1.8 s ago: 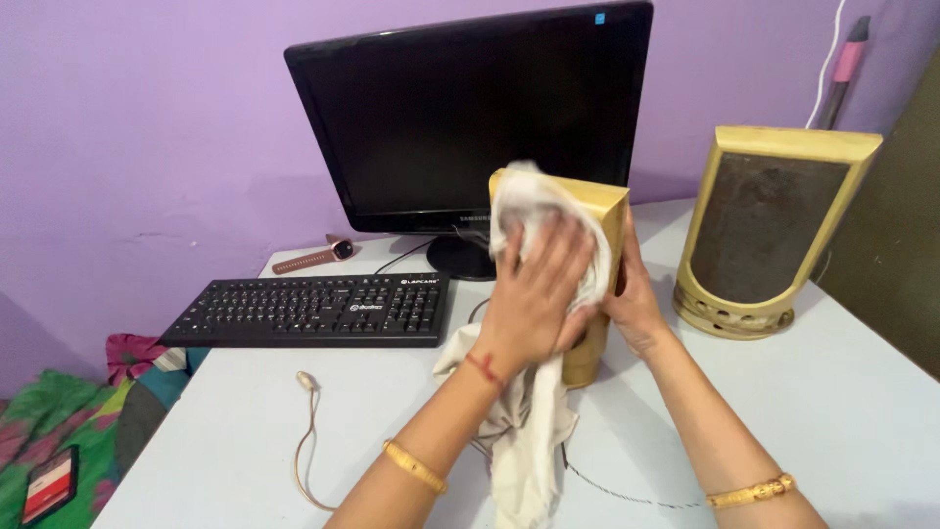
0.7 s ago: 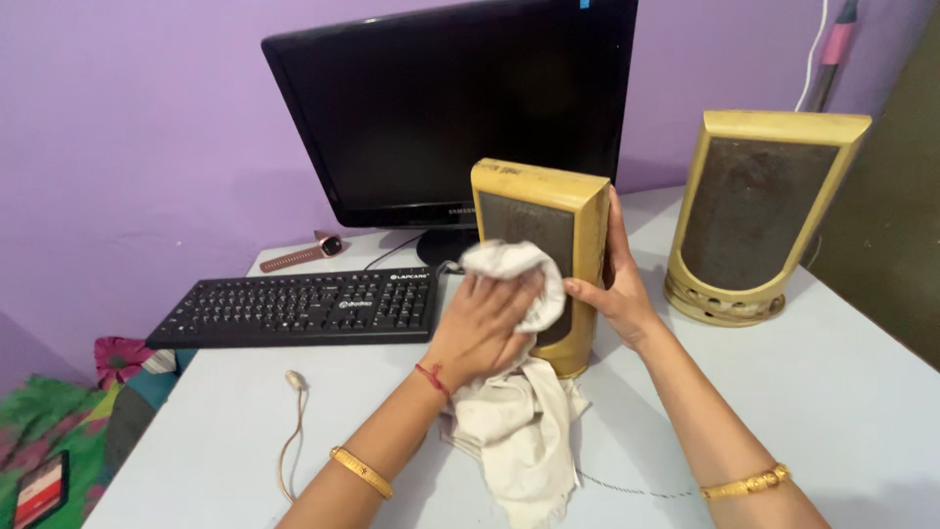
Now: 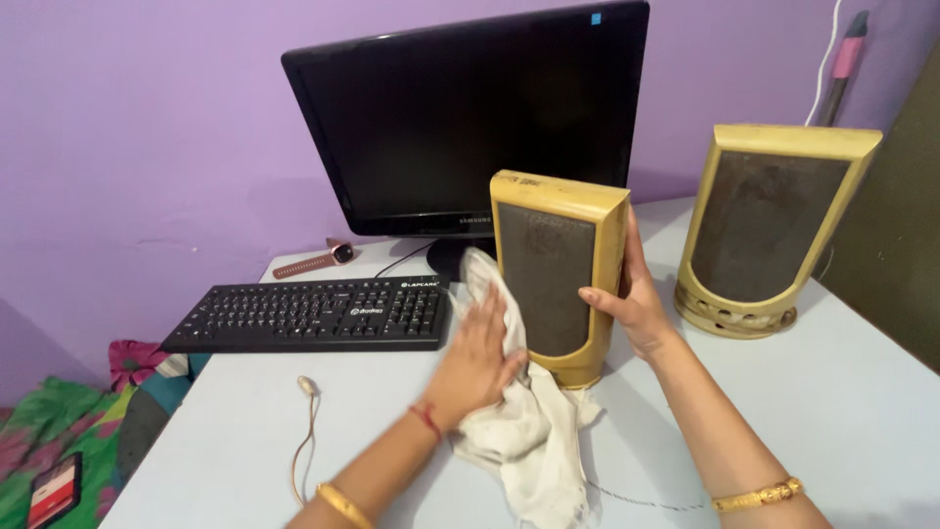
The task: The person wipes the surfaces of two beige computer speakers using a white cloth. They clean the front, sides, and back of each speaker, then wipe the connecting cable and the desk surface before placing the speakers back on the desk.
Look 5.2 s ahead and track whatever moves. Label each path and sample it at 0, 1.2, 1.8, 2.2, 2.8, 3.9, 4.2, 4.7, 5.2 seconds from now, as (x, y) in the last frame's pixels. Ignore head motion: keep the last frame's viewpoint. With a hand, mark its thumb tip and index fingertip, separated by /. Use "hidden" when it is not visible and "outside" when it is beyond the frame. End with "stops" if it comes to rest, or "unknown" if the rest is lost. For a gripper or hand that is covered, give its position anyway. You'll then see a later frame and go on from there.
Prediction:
beige computer speaker: (558, 279) (610, 224) (550, 324) (511, 317) (520, 298) (611, 273) (581, 285) (582, 276) (590, 253)
white cloth: (521, 404) (556, 413) (491, 448) (482, 432) (514, 439) (566, 394) (549, 419) (557, 428) (496, 392)
left hand: (525, 356)/(497, 292) (536, 346)/(483, 297) (463, 304)/(496, 299) (427, 306)/(436, 282) (486, 328)/(476, 294) (566, 333)/(568, 270) (540, 346)/(491, 277) (548, 363)/(516, 305) (423, 296)/(406, 287)
right hand: (579, 296)/(625, 200) (609, 265)/(662, 230) (604, 317)/(561, 277) (552, 278)/(562, 235) (529, 327)/(584, 188) (645, 313)/(610, 270) (631, 322)/(598, 272) (630, 302)/(607, 256) (646, 260)/(689, 232)

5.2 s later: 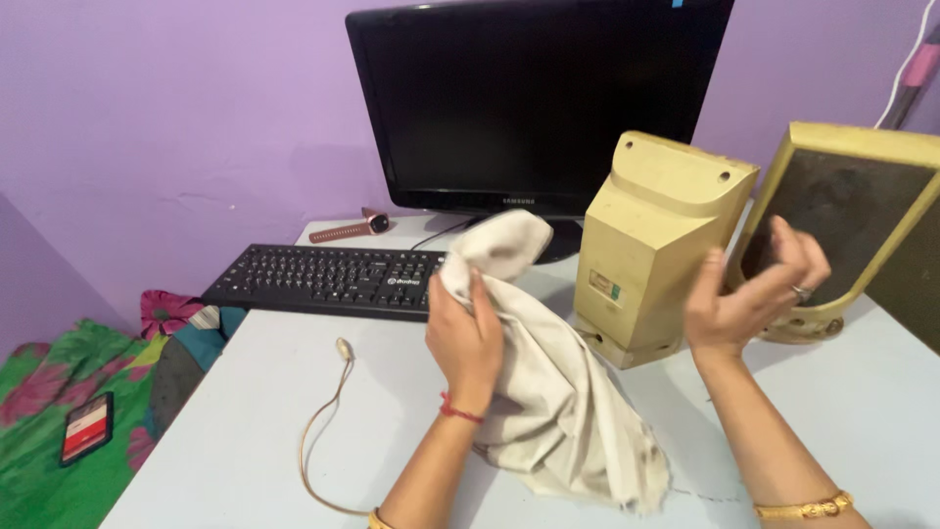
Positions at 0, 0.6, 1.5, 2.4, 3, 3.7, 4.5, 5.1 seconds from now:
white cloth: (546, 375) (549, 330) (423, 334) (488, 322) (493, 332) (500, 331) (478, 323) (489, 327)
beige speaker cable: (308, 456) (308, 456) (480, 449) (487, 473) (514, 470) (513, 464) (474, 450) (487, 450)
left hand: (480, 273)/(462, 264) (550, 338)/(540, 305) (358, 274)/(367, 242) (557, 334)/(541, 292) (563, 373)/(577, 348) (587, 361)/(588, 325) (476, 333)/(485, 318) (570, 369)/(574, 325)
right hand: (713, 256)/(762, 232) (613, 267)/(611, 253) (555, 370)/(549, 342) (592, 382)/(597, 365) (602, 387)/(595, 357) (588, 438)/(598, 415) (597, 377)/(586, 334) (587, 368)/(586, 356)

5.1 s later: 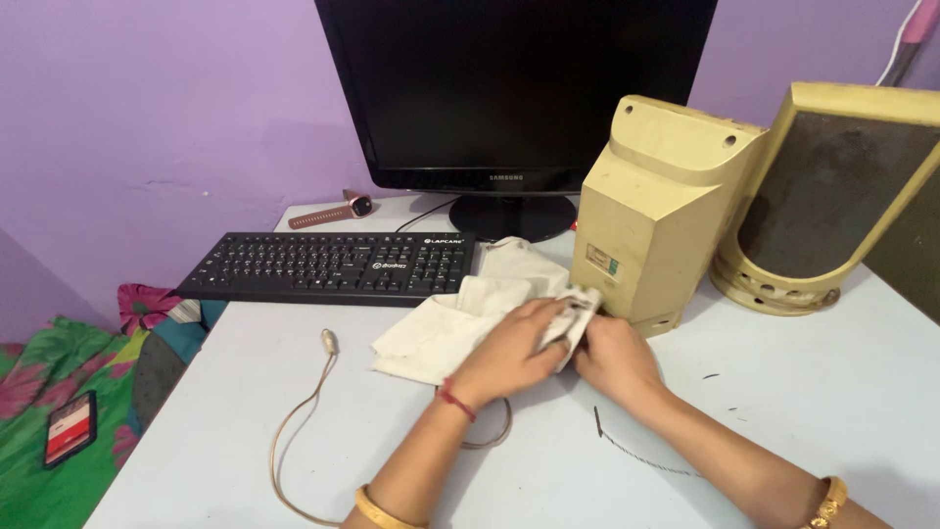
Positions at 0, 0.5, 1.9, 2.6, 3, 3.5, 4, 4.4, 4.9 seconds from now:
white cloth: (477, 309) (436, 310) (440, 321) (440, 298) (470, 285) (457, 279) (482, 336) (470, 342) (464, 343)
beige speaker cable: (477, 438) (460, 427) (324, 442) (434, 405) (344, 428) (431, 417) (371, 448) (364, 453) (358, 460)
left hand: (562, 348)/(565, 304) (503, 338)/(509, 308) (525, 307)/(541, 278) (428, 277)/(426, 252) (527, 303)/(495, 246) (451, 262)/(458, 254) (563, 361)/(597, 336) (579, 361)/(585, 327) (565, 353)/(577, 327)
right hand: (578, 346)/(577, 334) (567, 336)/(571, 329) (568, 313)/(580, 307) (572, 313)/(570, 292) (570, 315)/(576, 296) (560, 358)/(552, 334) (544, 441)/(536, 424) (536, 443)/(525, 431) (531, 434)/(524, 428)

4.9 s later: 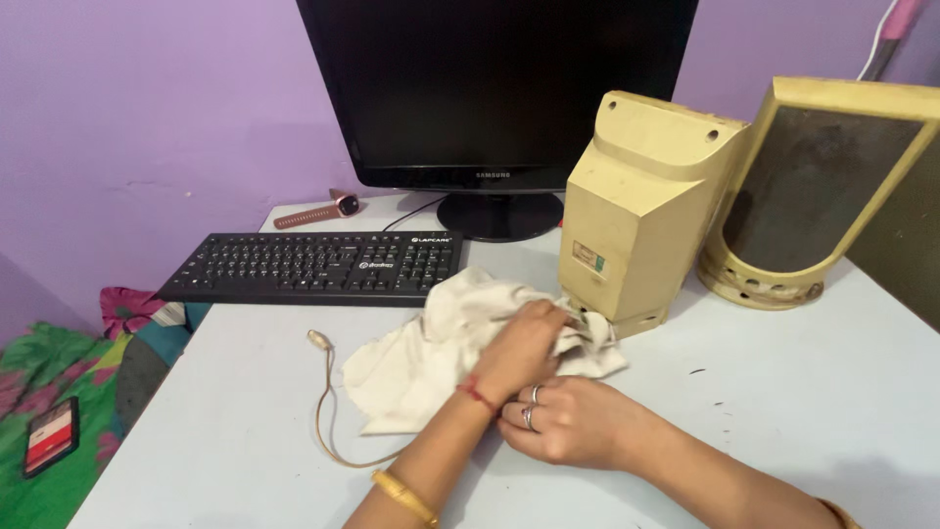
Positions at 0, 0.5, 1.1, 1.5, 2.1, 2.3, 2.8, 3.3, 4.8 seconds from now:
white cloth: (455, 341) (443, 332) (450, 324) (443, 343) (437, 320) (433, 313) (408, 298) (445, 334) (390, 267)
beige speaker cable: (350, 461) (292, 440) (304, 454) (304, 460) (298, 438) (295, 436) (308, 438) (316, 445) (472, 319)
left hand: (557, 350)/(569, 324) (502, 331)/(498, 333) (539, 309)/(541, 284) (551, 344)/(538, 312) (496, 306)/(502, 305) (474, 273)/(478, 283) (496, 283)/(450, 247) (521, 328)/(521, 302) (376, 268)/(360, 239)
right hand: (523, 431)/(516, 425) (565, 349)/(547, 318) (567, 347)/(563, 327) (573, 338)/(562, 320) (541, 338)/(539, 307) (545, 319)/(541, 311) (564, 312)/(552, 308) (562, 326)/(564, 327) (570, 307)/(570, 319)

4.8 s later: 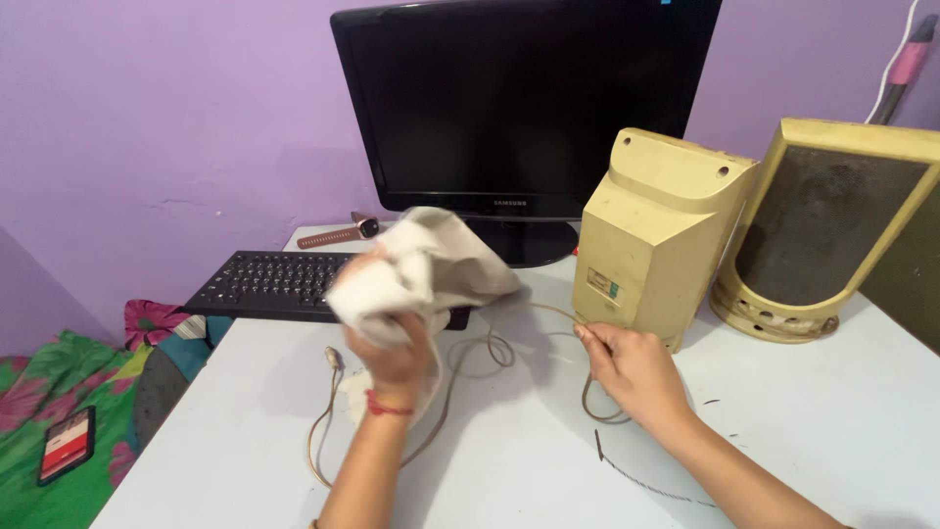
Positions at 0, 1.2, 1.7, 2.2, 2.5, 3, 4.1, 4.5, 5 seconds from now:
white cloth: (411, 287) (479, 392) (479, 402) (452, 372) (420, 376) (235, 211) (441, 306) (384, 298) (495, 359)
beige speaker cable: (485, 341) (537, 315) (549, 318) (562, 330) (551, 318) (470, 335) (528, 293) (516, 293) (333, 360)
left hand: (398, 287)/(384, 259) (482, 308)/(488, 288) (511, 327)/(497, 315) (468, 295)/(446, 255) (445, 386)/(459, 359) (240, 248)/(195, 220) (425, 298)/(435, 266) (383, 291)/(371, 275) (540, 370)/(534, 308)
right hand: (581, 332)/(581, 344) (590, 330)/(581, 326) (579, 331)/(591, 333) (578, 335)/(582, 328) (589, 325)/(588, 315) (568, 345)/(558, 340) (585, 319)/(575, 311) (586, 329)/(584, 331) (567, 361)/(563, 354)

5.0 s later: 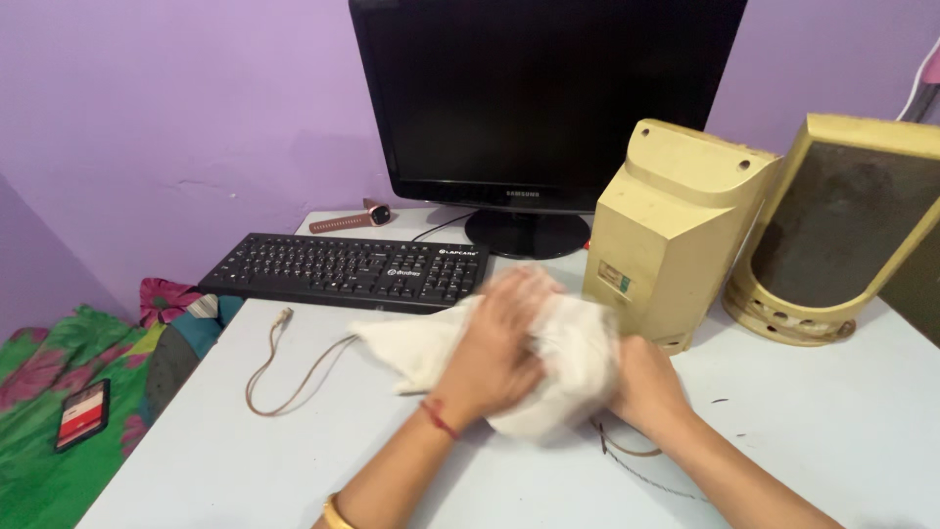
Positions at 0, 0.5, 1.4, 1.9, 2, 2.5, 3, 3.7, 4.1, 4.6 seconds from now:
white cloth: (507, 353) (489, 356) (437, 337) (414, 342) (409, 343) (446, 338) (393, 304) (430, 333) (453, 344) (458, 345)
beige speaker cable: (345, 345) (347, 350) (550, 308) (535, 326) (537, 318) (556, 402) (519, 323) (504, 368) (505, 434) (508, 429)
left hand: (552, 365)/(548, 303) (538, 375)/(565, 309) (479, 322)/(485, 273) (446, 313)/(456, 287) (443, 314)/(454, 284) (499, 314)/(521, 283) (355, 285)/(358, 269) (493, 342)/(509, 300) (512, 353)/(540, 314) (524, 354)/(546, 318)
right hand: (579, 358)/(575, 351) (587, 368)/(599, 363) (585, 338)/(578, 328) (575, 346)/(571, 336) (578, 340)/(580, 335) (584, 351)/(562, 310) (587, 354)/(580, 347) (591, 328)/(586, 317) (573, 375)/(574, 354) (568, 359)/(573, 340)

